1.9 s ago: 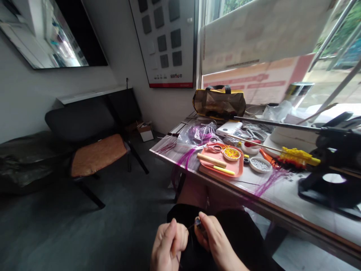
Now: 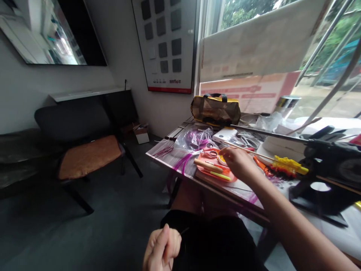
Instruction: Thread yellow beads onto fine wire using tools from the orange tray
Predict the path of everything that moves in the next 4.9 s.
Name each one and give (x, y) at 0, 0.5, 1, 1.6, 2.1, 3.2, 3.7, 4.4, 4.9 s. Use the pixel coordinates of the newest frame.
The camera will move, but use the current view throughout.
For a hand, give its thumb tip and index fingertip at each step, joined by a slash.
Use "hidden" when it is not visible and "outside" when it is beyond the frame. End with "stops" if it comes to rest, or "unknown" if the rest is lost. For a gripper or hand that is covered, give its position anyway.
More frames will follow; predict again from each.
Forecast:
orange lighter: (212, 196) (223, 172) stops
fine wire with yellow beads: (184, 231) (184, 231) (180, 219) (189, 234) (187, 221) (191, 233) (190, 221) (193, 228) (192, 221)
left hand: (167, 224)/(162, 266) (167, 224)/(162, 264) (164, 214)/(167, 247) (189, 232)/(186, 236) (188, 227)/(187, 233) (194, 231)/(189, 240) (190, 224)/(189, 234) (194, 228)/(200, 238) (194, 229)/(192, 233)
right hand: (224, 157)/(218, 158) (214, 149)/(217, 153) (194, 245)/(191, 256) (205, 225)/(204, 235) (193, 229)/(187, 244) (194, 227)/(195, 230) (197, 230)/(196, 226) (191, 221)/(197, 238) (196, 220)/(195, 219)

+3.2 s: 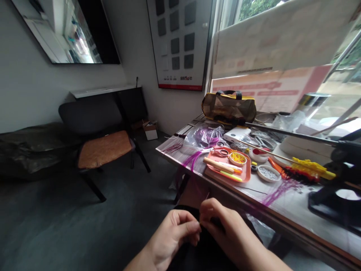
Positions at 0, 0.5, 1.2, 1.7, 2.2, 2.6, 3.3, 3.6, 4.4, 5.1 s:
fine wire with yellow beads: (200, 224) (199, 213) (201, 220) (201, 214) (201, 209) (204, 218) (196, 210) (196, 199) stops
left hand: (203, 223)/(198, 230) (199, 216)/(198, 225) (203, 221)/(208, 230) (203, 221)/(200, 224) (198, 222)/(197, 224) (196, 233)/(203, 233) (196, 213)/(197, 220) (191, 211)/(198, 218) (200, 207)/(197, 208) (195, 208)/(200, 216)
right hand: (203, 219)/(204, 222) (206, 223)/(204, 218) (200, 213)/(205, 229) (205, 213)/(204, 213) (212, 236)/(194, 220) (217, 255)/(206, 249) (196, 202)/(197, 210) (191, 198)/(198, 202) (205, 221)/(196, 216) (195, 197)/(199, 202)

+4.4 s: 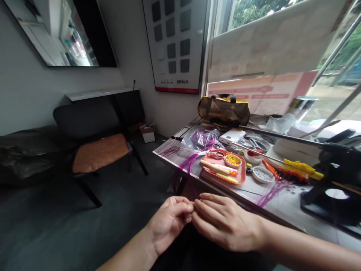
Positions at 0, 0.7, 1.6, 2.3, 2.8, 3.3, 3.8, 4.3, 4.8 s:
left hand: (196, 211)/(193, 212) (192, 212)/(197, 221) (195, 210)/(192, 211) (194, 210)/(199, 216) (193, 209)/(199, 216) (196, 209)/(192, 211) (191, 215)/(202, 221) (197, 212)/(199, 220) (194, 215)/(193, 215)
right hand: (202, 225)/(192, 221) (192, 201)/(195, 206) (202, 227)/(193, 221) (196, 202)/(195, 207) (192, 196)/(195, 206) (203, 226)/(192, 224) (189, 194)/(193, 202) (196, 204)/(196, 216) (205, 228)/(193, 227)

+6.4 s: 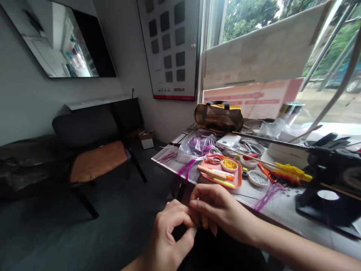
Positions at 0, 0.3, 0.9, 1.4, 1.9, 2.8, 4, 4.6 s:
fine wire with yellow beads: (199, 223) (191, 210) (190, 213) (192, 207) (193, 204) (195, 202) (193, 202) (191, 204)
left hand: (193, 224)/(197, 238) (185, 212)/(188, 220) (182, 213)/(190, 218) (186, 211)/(187, 219) (186, 210)/(191, 215) (196, 211)/(197, 219) (196, 216)/(195, 219) (189, 211)/(190, 220)
right hand: (188, 200)/(195, 209) (199, 212)/(198, 208) (192, 214)/(193, 217) (204, 204)/(205, 207) (190, 209)/(192, 214) (190, 203)/(193, 215) (190, 207)/(194, 213) (197, 205)/(198, 201)

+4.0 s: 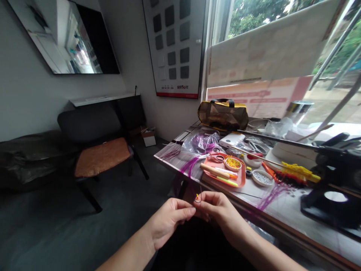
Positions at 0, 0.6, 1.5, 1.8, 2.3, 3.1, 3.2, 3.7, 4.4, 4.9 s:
fine wire with yellow beads: (197, 199) (194, 200) (191, 205) (195, 201) (188, 202) (199, 223) (199, 223) (202, 219) (201, 216) (199, 205)
left hand: (199, 212)/(198, 215) (192, 207)/(193, 215) (191, 205)/(190, 218) (187, 206)/(190, 218) (188, 206)/(190, 220) (198, 230)/(200, 227) (199, 225)/(199, 226) (203, 220)/(201, 228) (200, 215)/(199, 224) (196, 217)/(208, 226)
right hand: (193, 203)/(197, 209) (201, 201)/(202, 197) (203, 222)/(190, 203) (211, 215)/(199, 192) (201, 228)/(188, 202) (204, 220)/(199, 232) (200, 216)/(198, 225) (199, 206)/(202, 213) (199, 200)/(200, 208) (190, 193)/(192, 204)

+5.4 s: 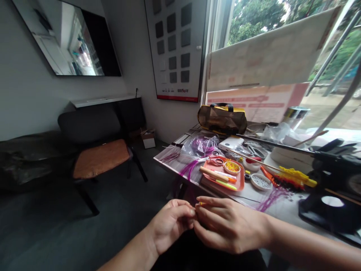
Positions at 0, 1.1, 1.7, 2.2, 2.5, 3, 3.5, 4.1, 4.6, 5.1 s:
fine wire with yellow beads: (197, 206) (198, 207) (194, 207) (194, 206) (194, 206) (195, 199) (199, 200) (200, 203) (198, 209) (199, 208)
left hand: (196, 215)/(194, 213) (198, 215)/(198, 213) (198, 213)/(195, 213) (196, 211)/(192, 214) (190, 211)/(195, 222) (192, 208)/(198, 214) unknown
right hand: (203, 231)/(193, 225) (195, 199)/(199, 211) (193, 196)/(196, 203) (196, 196)/(198, 207) (190, 198)/(195, 203) (190, 194)/(191, 198) (205, 223)/(193, 217) (199, 221)/(202, 225) (198, 204)/(199, 216) (193, 202)/(199, 208)

